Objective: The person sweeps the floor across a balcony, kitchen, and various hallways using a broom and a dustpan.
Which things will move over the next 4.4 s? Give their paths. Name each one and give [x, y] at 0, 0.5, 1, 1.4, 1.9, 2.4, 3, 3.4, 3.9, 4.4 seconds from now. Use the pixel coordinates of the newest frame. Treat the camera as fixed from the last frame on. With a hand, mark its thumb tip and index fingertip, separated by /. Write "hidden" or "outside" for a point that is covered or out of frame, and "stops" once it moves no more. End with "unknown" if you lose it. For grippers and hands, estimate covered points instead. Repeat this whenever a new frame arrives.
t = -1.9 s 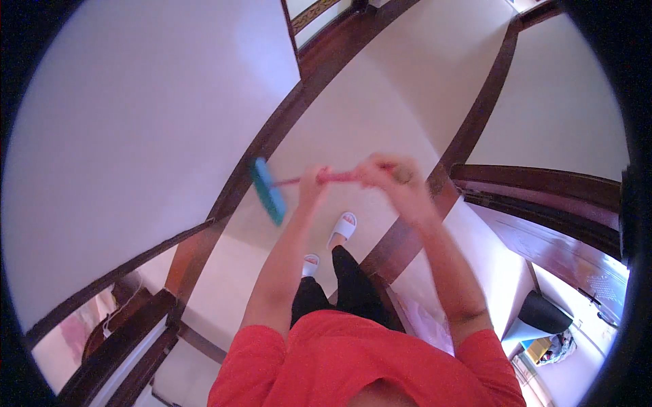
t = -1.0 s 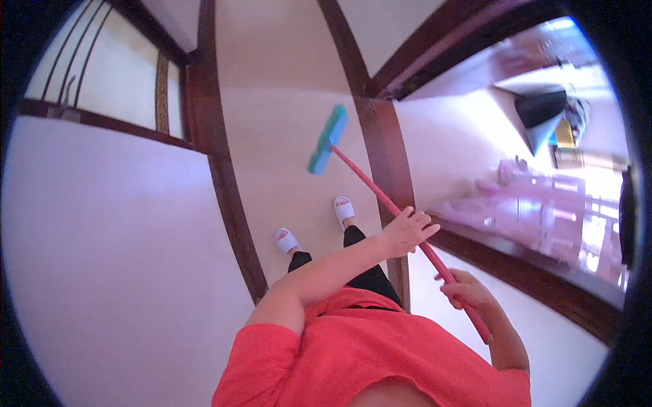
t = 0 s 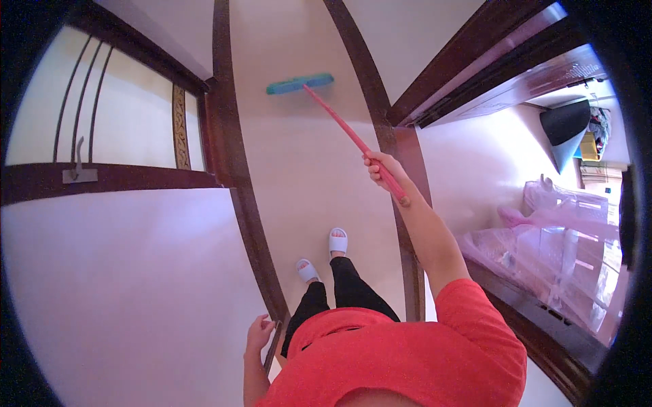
broom with pink handle and teal head: [346, 129] [406, 239] [371, 181] [324, 69] [268, 144] [286, 27] [257, 19] [245, 62] outside [346, 52]
left hand: [272, 324]/[266, 316] [270, 288]/[264, 282] [260, 282]/[257, 278] [242, 264]/[241, 262] [281, 274]/[279, 275] [297, 198]/[293, 203] [313, 192]/[311, 200] [305, 181]/[301, 190] [266, 166]/[264, 173] [209, 111]/[208, 114]
right hand: [371, 156]/[371, 161] [446, 329]/[449, 340] [400, 228]/[409, 245] [383, 104]/[400, 117] [307, 106]/[318, 99] outside outside [255, 40]/[261, 35] outside [411, 69]/[424, 86]

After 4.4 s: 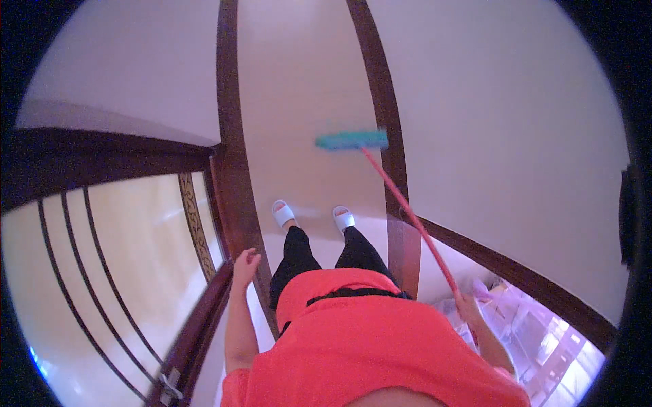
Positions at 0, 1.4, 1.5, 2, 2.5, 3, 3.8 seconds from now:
broom with pink handle and teal head: [410, 214] [378, 83] [386, 96] [408, 159] [371, 33] [386, 149] [362, 84]
left hand: [258, 257]/[253, 251] [260, 232]/[256, 231] [263, 223]/[259, 222] [270, 194]/[264, 192] [271, 205]/[263, 204] [272, 192]/[265, 192] [223, 146]/[222, 145]
right hand: [456, 293]/[457, 307] [418, 130]/[419, 143] [428, 154]/[429, 167] [443, 209]/[443, 227] [391, 74]/[395, 84] [440, 200]/[439, 199] [390, 162]/[396, 173]

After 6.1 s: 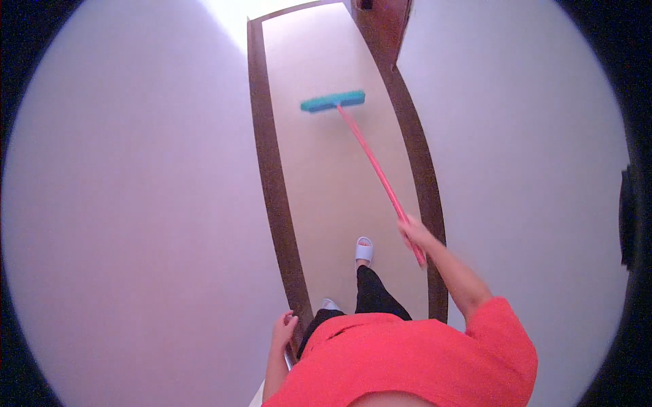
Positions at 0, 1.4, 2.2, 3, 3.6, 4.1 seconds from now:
broom with pink handle and teal head: [377, 168] [355, 89] outside [295, 4] outside outside
left hand: [294, 317]/[291, 311] [218, 201]/[220, 201] [246, 154]/[244, 160] [237, 126]/[237, 133] [213, 96]/[215, 103] [229, 71]/[229, 80]
right hand: [398, 225]/[400, 228] [398, 141]/[399, 157] [349, 6]/[356, 13] [315, 9]/[318, 13] outside/[302, 2] outside

